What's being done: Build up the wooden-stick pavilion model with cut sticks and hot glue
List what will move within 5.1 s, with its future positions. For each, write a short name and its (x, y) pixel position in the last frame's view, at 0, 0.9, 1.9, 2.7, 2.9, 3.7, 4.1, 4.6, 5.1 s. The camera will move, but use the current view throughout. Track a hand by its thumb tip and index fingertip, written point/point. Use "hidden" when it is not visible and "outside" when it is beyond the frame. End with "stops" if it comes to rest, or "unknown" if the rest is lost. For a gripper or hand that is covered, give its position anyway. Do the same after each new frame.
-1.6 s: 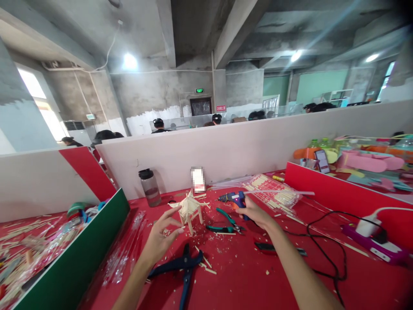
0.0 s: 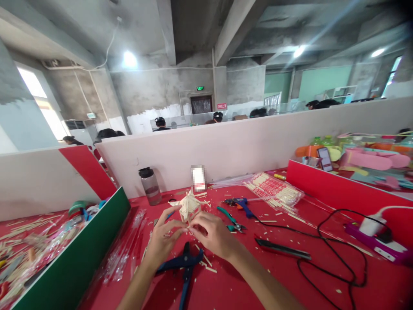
short wooden stick: (187, 227) (190, 214) (189, 214) hidden hidden hidden hidden hidden hidden
left hand: (183, 227)/(186, 230) (187, 223)/(186, 210) (187, 223)/(187, 213) stops
right hand: (192, 230)/(191, 230) (192, 215)/(194, 219) (193, 215)/(193, 216) (196, 222)/(193, 220) (195, 224)/(191, 220) (196, 223)/(190, 219) (195, 223)/(189, 221) (196, 223)/(188, 216) (196, 223)/(188, 216)

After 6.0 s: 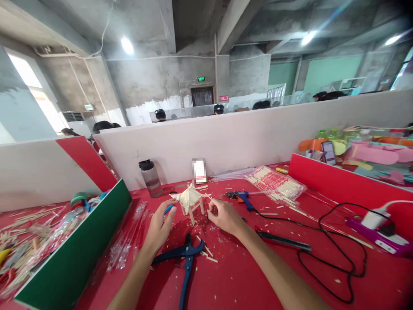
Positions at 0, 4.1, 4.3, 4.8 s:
small clear plastic bag: hidden (161, 224) (161, 225) (178, 231)
left hand: (174, 208)/(177, 203) (156, 230)/(165, 221) (161, 226)/(166, 226) (181, 228)/(177, 234)
right hand: (210, 212)/(212, 212) outside (185, 271)/(183, 266) (182, 250)/(183, 228)

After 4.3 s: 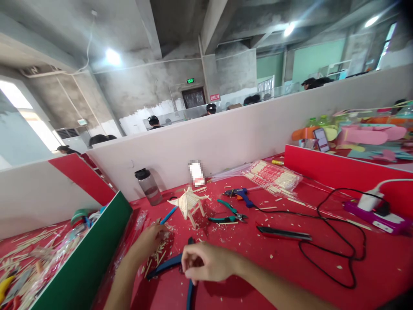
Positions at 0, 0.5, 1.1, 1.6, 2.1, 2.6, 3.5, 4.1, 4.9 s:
small clear plastic bag: (163, 232) (179, 237) (174, 235) (195, 233) (195, 232) (187, 231) (190, 230) (195, 231) (186, 228)
left hand: (163, 234)/(168, 233) (181, 234)/(178, 241) (178, 226)/(175, 234) (191, 234)/(193, 232) (195, 231)/(198, 231) (187, 231)/(187, 234) (191, 229)/(189, 233) (197, 231)/(196, 234) (187, 227)/(186, 231)
right hand: (188, 277)/(186, 272) (185, 256)/(184, 234) (194, 238)/(194, 242) (193, 234)/(193, 236) (195, 230)/(196, 232) (196, 233)/(200, 235) (198, 227)/(200, 228) (196, 233)/(199, 232) (198, 230)/(201, 229)

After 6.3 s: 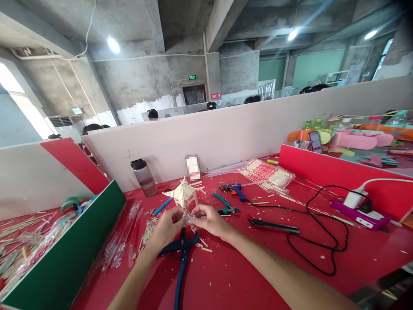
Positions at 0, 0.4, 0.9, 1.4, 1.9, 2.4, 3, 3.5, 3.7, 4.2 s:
small clear plastic bag: (188, 220) (188, 219) (188, 219) (190, 223) (186, 227) (190, 222) (191, 223) (188, 221) (178, 217) (153, 218)
left hand: (191, 217)/(187, 221) (190, 217)/(187, 220) (192, 216)/(186, 221) (195, 226)/(190, 226) (191, 228)/(187, 229) (192, 222)/(197, 222) (190, 223)/(199, 219) (189, 223)/(197, 221) (180, 219)/(182, 221) (151, 219)/(156, 219)
right hand: (188, 221)/(192, 218) (188, 220)/(193, 217) (187, 225)/(192, 219) (188, 227)/(193, 220) (191, 234)/(193, 227) (190, 219)/(196, 216) (189, 218)/(197, 214) (190, 217)/(189, 213) (190, 217)/(190, 212) (196, 206)/(196, 210)

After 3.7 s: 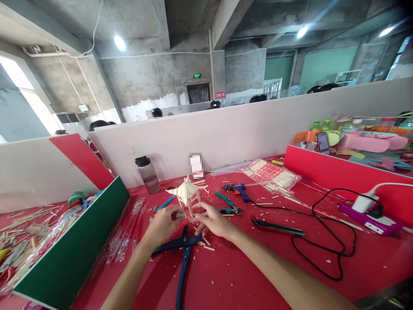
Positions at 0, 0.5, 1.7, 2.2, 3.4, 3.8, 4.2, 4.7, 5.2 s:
large dark blue cutting pliers: (186, 243) (186, 243) (186, 243) (185, 243) (196, 240) (196, 241) (194, 239) (191, 230) (190, 228)
small clear plastic bag: (181, 214) (156, 214) (156, 219) (156, 219) hidden hidden hidden hidden hidden
thin cut wooden stick: hidden hidden hidden hidden (211, 236) (211, 238) (208, 232) (210, 221) (209, 218)
left hand: (183, 216)/(184, 219) (154, 215)/(159, 215) (152, 211)/(157, 208) (149, 214)/(156, 209) (163, 244)/(167, 245) (171, 249)/(170, 245) (181, 284)/(189, 245) (172, 245)/(177, 241) (174, 244)/(178, 237)
right hand: (193, 215)/(192, 210) (200, 204)/(199, 208) (196, 241)/(192, 232) (196, 249)/(188, 224) (214, 258)/(192, 220) (213, 257)/(196, 231) (210, 247)/(200, 231) (206, 237)/(201, 224) (206, 231)/(201, 219)

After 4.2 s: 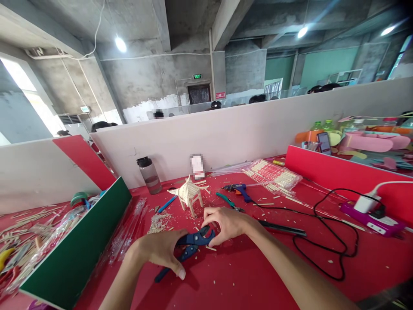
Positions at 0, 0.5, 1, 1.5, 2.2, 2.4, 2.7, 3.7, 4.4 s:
large dark blue cutting pliers: (196, 239) (193, 230) (192, 228) (191, 228) (190, 226) (189, 225) (186, 227) (178, 232) (180, 234)
thin cut wooden stick: (209, 232) (211, 221) (211, 218) (208, 216) (207, 215) (207, 212) (205, 214) (199, 221) (198, 211)
left hand: (183, 283)/(190, 245) (174, 245)/(179, 241) (176, 244)/(180, 237) (176, 244)/(179, 237) stops
right hand: (212, 247)/(202, 231) (208, 237)/(202, 225) (208, 232)/(202, 220) (207, 216)/(206, 220) (209, 216)/(209, 219) (210, 215)/(209, 218) (207, 215)/(210, 219) (204, 222)/(202, 222) (203, 212)/(201, 214)

